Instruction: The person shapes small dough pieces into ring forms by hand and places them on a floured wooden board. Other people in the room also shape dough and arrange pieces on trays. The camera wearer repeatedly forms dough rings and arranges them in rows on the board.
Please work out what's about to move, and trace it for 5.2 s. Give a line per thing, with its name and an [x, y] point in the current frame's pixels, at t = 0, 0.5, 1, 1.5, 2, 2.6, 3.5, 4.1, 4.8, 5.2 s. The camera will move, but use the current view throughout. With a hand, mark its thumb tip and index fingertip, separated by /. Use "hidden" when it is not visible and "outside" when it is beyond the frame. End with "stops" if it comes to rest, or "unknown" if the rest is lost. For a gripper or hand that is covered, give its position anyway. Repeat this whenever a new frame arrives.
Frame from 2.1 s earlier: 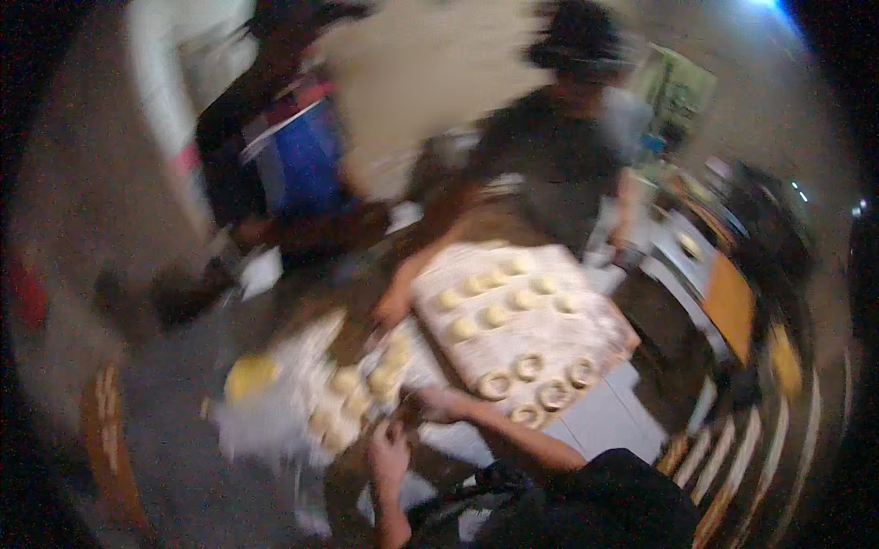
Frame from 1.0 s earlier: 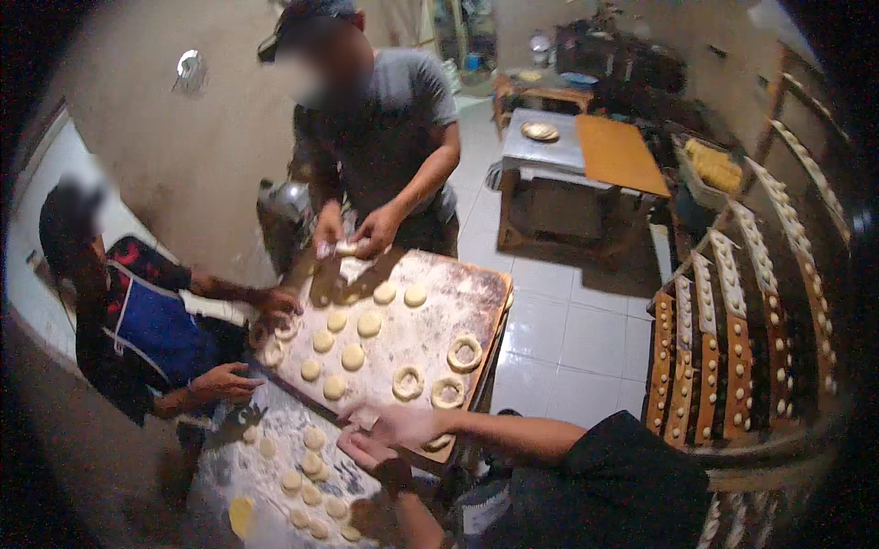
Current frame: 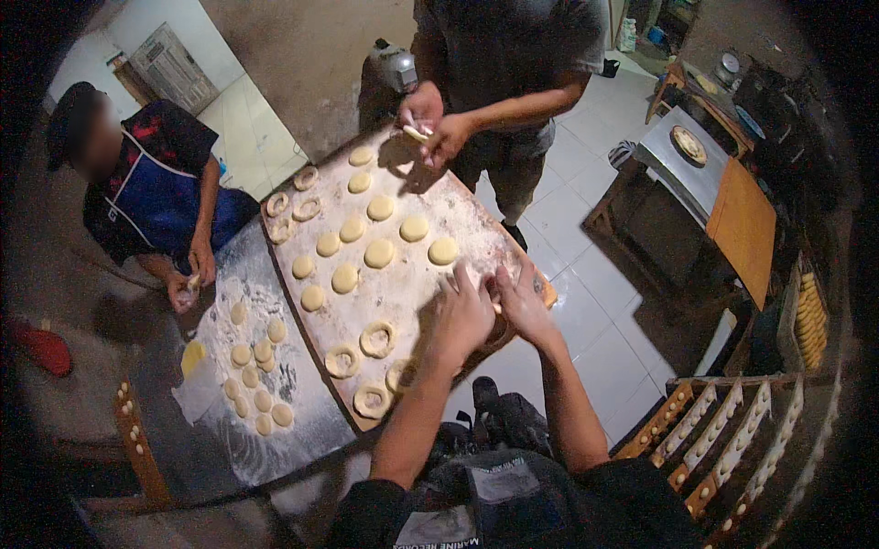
pale dough piece: [492, 296] [493, 320] stops
pale dough piece: hidden hidden hidden [220, 331] [207, 359] [216, 389] [440, 312] [530, 282] stops
pale dough piece: [313, 298] [313, 298] [313, 298] [313, 298] [313, 298] [313, 298] [313, 298] [313, 298] [330, 314] [340, 324]
left hand: [483, 279]/[460, 266] [468, 296]/[445, 267] [353, 278]/[332, 266] [238, 330]/[232, 325] [221, 359]/[225, 353] [227, 390]/[213, 376] [436, 283]/[443, 278] [523, 259]/[503, 230] [366, 273]/[347, 265] [344, 321]/[331, 306]
right hand: [492, 276]/[519, 249] [497, 292]/[510, 263] [366, 261]/[365, 239] [267, 315]/[265, 301] [223, 354]/[217, 340] [220, 362]/[225, 348] [455, 297]/[454, 261] [547, 265]/[572, 241] [457, 257]/[464, 250] [363, 259]/[370, 251]

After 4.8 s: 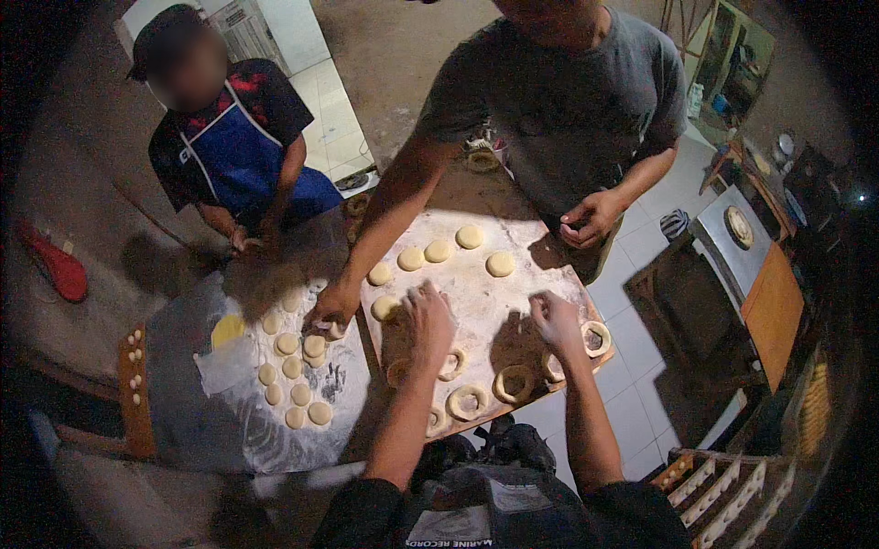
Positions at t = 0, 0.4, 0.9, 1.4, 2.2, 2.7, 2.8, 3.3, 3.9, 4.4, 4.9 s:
pale dough piece: [402, 329] [411, 340] [277, 340] [270, 355] [322, 368] [439, 331] [475, 338] [496, 331] [500, 344] stops
pale dough piece: hidden hidden hidden hidden hidden [322, 413] [322, 413] [322, 413] [322, 413] [301, 402] [281, 405]
left hand: [447, 298]/[429, 286] [415, 339]/[404, 321] [278, 340]/[270, 330] [277, 356]/[271, 343] [307, 350]/[317, 343] [435, 310]/[438, 304] [452, 311]/[458, 313] [483, 306]/[464, 292] [405, 350]/[386, 330] [316, 408]/[311, 404] [295, 413]/[290, 400]
right hand: [533, 300]/[538, 294] [445, 284]/[452, 277] [312, 324]/[318, 307] [276, 340]/[267, 309] [317, 343]/[317, 315] [456, 314]/[444, 302] [514, 300]/[489, 287] [492, 301]/[513, 280] [415, 345]/[412, 329] [305, 398]/[308, 383] [289, 387]/[277, 358]

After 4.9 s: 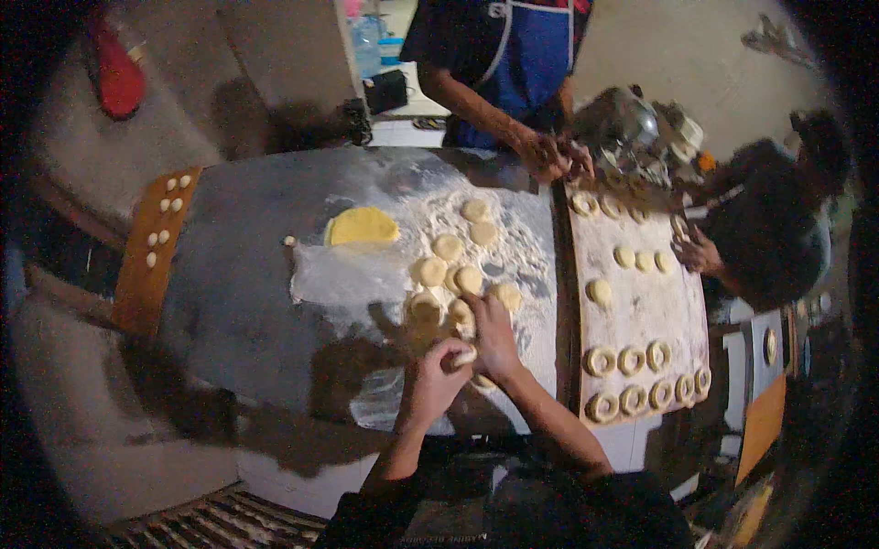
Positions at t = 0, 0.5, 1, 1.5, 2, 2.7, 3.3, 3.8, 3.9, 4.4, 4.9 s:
pale dough piece: [463, 357] [491, 342] [658, 369] [703, 352] [671, 348] [682, 351] stops
pale dough piece: hidden hidden hidden [559, 390] [559, 390] [489, 380] [467, 365] [508, 355] [524, 344] [688, 352] [730, 354]
left hand: [465, 369]/[462, 350] [471, 338]/[476, 343] [636, 361]/[635, 355] [692, 336]/[690, 335] [665, 354]/[666, 311] [474, 391]/[461, 380] [469, 371]/[462, 355] [476, 337]/[475, 322] [501, 334]/[500, 323] [646, 319]/[644, 315] [718, 333]/[715, 329]
right hand: [462, 333]/[470, 294] [496, 333]/[487, 304] [671, 354]/[648, 331] [706, 344]/[695, 326] [664, 351]/[685, 321] [492, 373]/[488, 358] [470, 342]/[483, 297] [519, 341]/[487, 309] [534, 322]/[518, 285] [666, 336]/[666, 305] [732, 336]/[721, 322]

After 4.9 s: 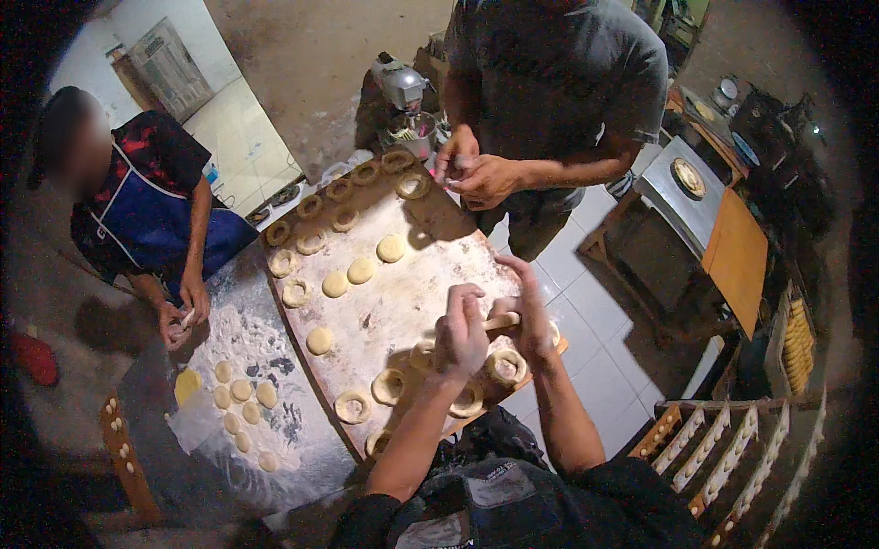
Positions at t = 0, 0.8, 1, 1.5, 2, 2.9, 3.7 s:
pale dough piece: [500, 321] [504, 294] [512, 302] stops
pale dough piece: [320, 340] [320, 340] [313, 373] [303, 442] [277, 444] [243, 461] [319, 411]
left hand: [476, 297]/[477, 290] [503, 301]/[471, 260] [355, 316]/[330, 308] [312, 441]/[303, 430] [281, 449]/[279, 445] [246, 444]/[242, 425] [297, 387]/[304, 384]
right hand: [515, 281]/[499, 267] [507, 304]/[530, 258] [439, 314]/[439, 297] [327, 288]/[336, 280] [281, 431]/[277, 418] [239, 437]/[237, 413] [319, 380]/[312, 353]

